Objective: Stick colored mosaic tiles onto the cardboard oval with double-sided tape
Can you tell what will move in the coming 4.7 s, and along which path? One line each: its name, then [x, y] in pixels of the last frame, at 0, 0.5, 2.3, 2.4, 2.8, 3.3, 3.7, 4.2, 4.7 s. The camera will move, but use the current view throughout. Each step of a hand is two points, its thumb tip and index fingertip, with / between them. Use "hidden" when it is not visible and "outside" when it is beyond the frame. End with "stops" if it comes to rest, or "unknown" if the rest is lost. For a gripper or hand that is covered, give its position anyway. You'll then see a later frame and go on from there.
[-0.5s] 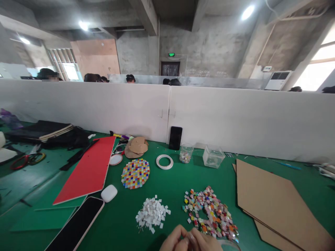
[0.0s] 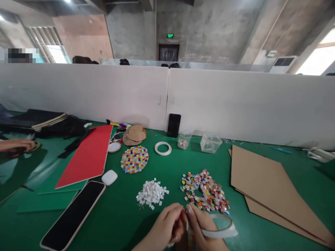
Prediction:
left hand: [183, 206]/[182, 224] [187, 215]/[184, 231] [187, 212]/[185, 225] [187, 213]/[184, 225] [187, 206]/[179, 218] [189, 208]/[182, 220] [185, 211]/[182, 224] [187, 211]/[185, 226] [187, 213]/[183, 225]

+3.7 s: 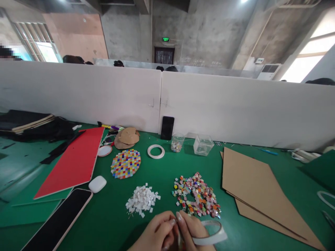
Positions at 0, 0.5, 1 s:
right hand: [180, 224]/[172, 226] [180, 221]/[176, 231] [179, 221]/[176, 233]

